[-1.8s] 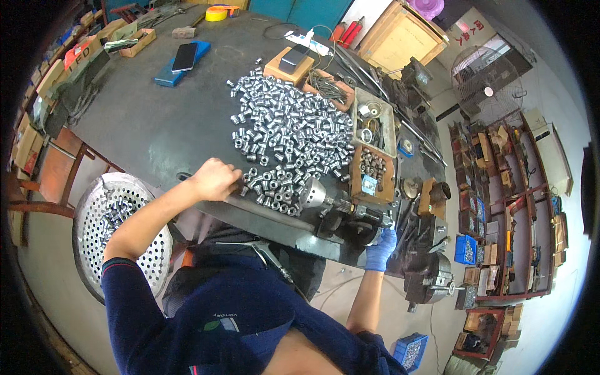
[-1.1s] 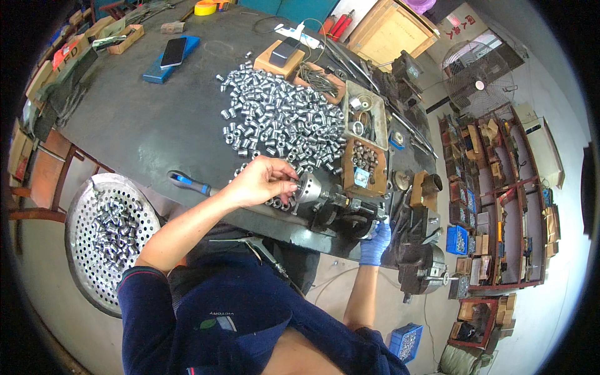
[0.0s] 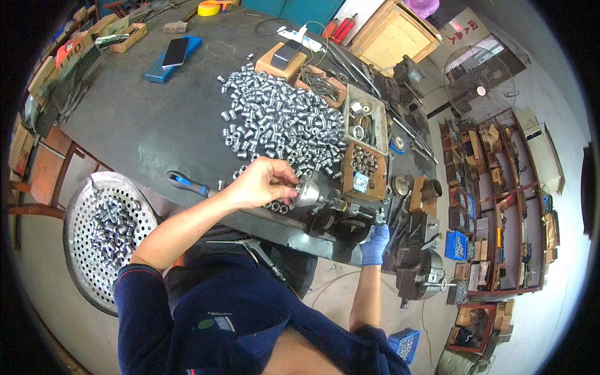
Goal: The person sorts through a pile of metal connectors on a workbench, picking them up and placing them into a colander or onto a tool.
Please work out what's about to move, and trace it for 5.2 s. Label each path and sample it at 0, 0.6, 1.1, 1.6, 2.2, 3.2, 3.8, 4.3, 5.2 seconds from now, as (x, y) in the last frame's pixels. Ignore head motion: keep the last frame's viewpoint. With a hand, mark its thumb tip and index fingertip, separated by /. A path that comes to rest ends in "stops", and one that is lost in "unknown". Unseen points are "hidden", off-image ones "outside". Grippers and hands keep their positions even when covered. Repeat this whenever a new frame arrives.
small metal connector: (296, 188) (296, 189) (294, 188) (112, 217) hidden hidden hidden hidden hidden
small metal connector: (221, 185) (221, 185) (221, 185) (221, 185) (227, 192) (295, 192) (298, 187) (299, 190) (308, 186)
left hand: (293, 194)/(297, 187) (293, 187)/(293, 184) (289, 184)/(293, 179) (122, 217)/(119, 214) (229, 188)/(225, 180) (292, 190)/(296, 182) (292, 195)/(298, 185) (299, 191)/(301, 186) (298, 191)/(293, 189)
right hand: (381, 214)/(376, 211) (426, 208)/(413, 210) (391, 204)/(382, 207) (414, 242)/(400, 242) (383, 215)/(379, 208) (389, 224)/(380, 217) (426, 222)/(408, 225) (389, 202)/(382, 200) (401, 236)/(387, 239)

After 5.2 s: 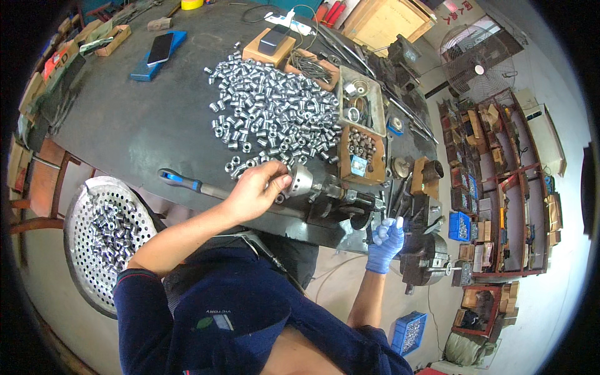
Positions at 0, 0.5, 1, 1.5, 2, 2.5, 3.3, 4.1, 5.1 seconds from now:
small metal connector: (289, 177) (288, 175) (285, 176) (105, 213) hidden hidden hidden hidden hidden
small metal connector: hidden hidden hidden (230, 168) (229, 164) (222, 160) (290, 173) stops
left hand: (290, 179)/(284, 178) (289, 164)/(278, 188) (279, 174)/(280, 172) (109, 216)/(105, 213) (229, 170)/(227, 162) (219, 167)/(218, 160) (286, 177)/(288, 172) (285, 185)/(290, 172) (287, 176)/(289, 172)
right hand: (402, 219)/(388, 223) (411, 175)/(401, 178) (390, 195)/(380, 197) (424, 221)/(407, 220) (387, 204)/(379, 202) (387, 205)/(377, 202) (387, 209)/(379, 203) (428, 188)/(411, 192) (403, 174)/(395, 176)

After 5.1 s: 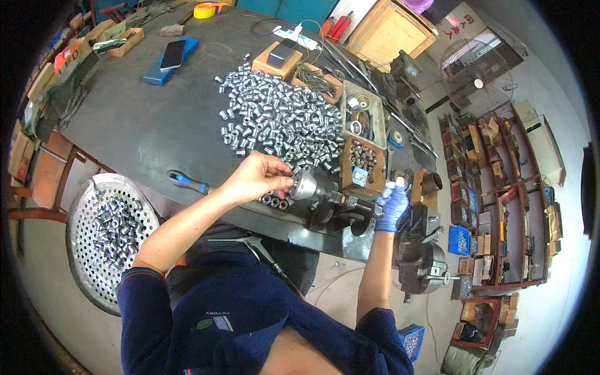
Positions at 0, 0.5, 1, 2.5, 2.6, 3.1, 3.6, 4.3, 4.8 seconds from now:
small metal connector: (293, 182) (289, 183) (135, 207) hidden hidden hidden hidden hidden hidden
left hand: (291, 182)/(293, 179) (283, 179)/(285, 176) (130, 202)/(131, 200) (283, 184)/(290, 174) (286, 185)/(291, 177) (286, 191)/(294, 179) (289, 191)/(296, 178) (286, 183)/(289, 179) (272, 174)/(274, 170)
right hand: (402, 184)/(394, 187) (390, 216)/(380, 214) (422, 219)/(412, 218) (385, 220)/(378, 212) (385, 219)/(378, 212) (414, 228)/(397, 229) (391, 195)/(380, 197) (427, 208)/(410, 210) (396, 187)/(389, 189)

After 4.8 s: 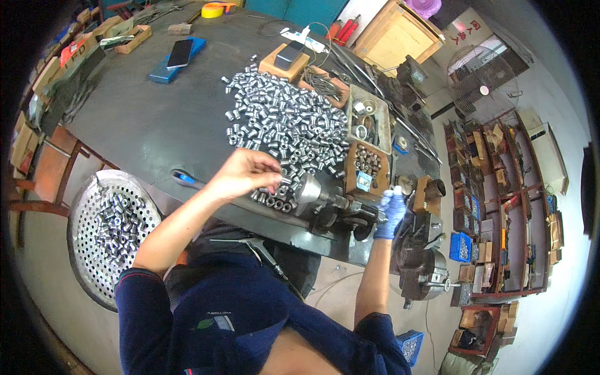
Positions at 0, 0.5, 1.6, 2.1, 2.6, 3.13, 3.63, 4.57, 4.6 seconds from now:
small metal connector: (285, 180) (122, 203) hidden hidden hidden hidden hidden hidden hidden
left hand: (277, 177)/(279, 173) (126, 204)/(125, 197) (293, 190)/(297, 181) (293, 195)/(299, 183) (293, 195)/(299, 183) (297, 189)/(299, 185) (292, 184)/(293, 184) (171, 181)/(170, 178) (193, 176)/(192, 172)
right hand: (401, 193)/(393, 195) (396, 235)/(389, 235) (388, 224)/(382, 219) (418, 233)/(400, 234) (395, 201)/(383, 204) (389, 197)/(384, 199) (411, 236)/(396, 237) (390, 222)/(381, 221) (389, 216)/(381, 214)

